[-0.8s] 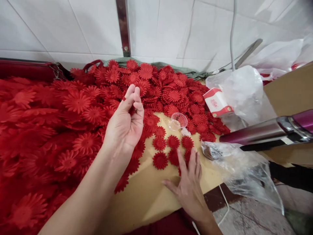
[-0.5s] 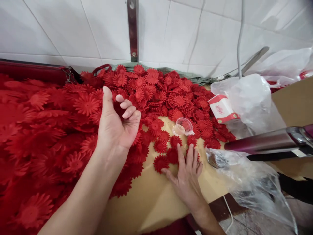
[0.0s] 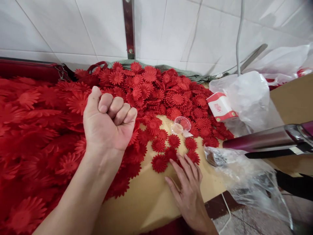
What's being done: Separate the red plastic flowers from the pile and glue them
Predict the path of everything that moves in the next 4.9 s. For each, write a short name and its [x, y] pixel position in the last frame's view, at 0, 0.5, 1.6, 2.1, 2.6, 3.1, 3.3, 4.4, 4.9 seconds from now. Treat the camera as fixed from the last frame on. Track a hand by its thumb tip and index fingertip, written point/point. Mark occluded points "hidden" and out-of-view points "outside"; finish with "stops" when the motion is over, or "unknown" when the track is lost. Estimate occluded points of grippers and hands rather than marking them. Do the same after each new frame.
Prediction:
red plastic flower: hidden hidden [157, 109] [155, 108] [157, 106] [152, 106] [146, 103] [151, 105] [155, 110]
left hand: [100, 88]/[103, 113] [126, 95]/[128, 83] [144, 94]/[166, 91] [157, 99]/[157, 104] [149, 98]/[160, 101] [156, 101]/[151, 106] [146, 95]/[141, 101] [151, 99]/[148, 97] [153, 105]/[149, 99]
right hand: [167, 177]/[170, 160] [163, 164]/[162, 152] [158, 117]/[153, 103] [159, 120]/[153, 87] [159, 111]/[152, 96] [157, 118]/[151, 99] [151, 121]/[148, 89] [154, 121]/[157, 76] [151, 127]/[135, 102]

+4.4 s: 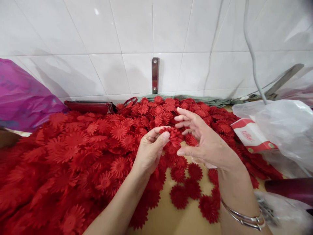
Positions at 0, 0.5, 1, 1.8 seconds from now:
red plastic flower: [171, 137] [175, 143] [172, 137] [174, 143]
left hand: [171, 134]/[168, 130] [173, 140]/[169, 130] [169, 136]/[168, 129] [176, 141]/[173, 131]
right hand: [174, 152]/[176, 114] [171, 159]/[159, 137] [167, 138]/[159, 134] [174, 162]/[162, 129]

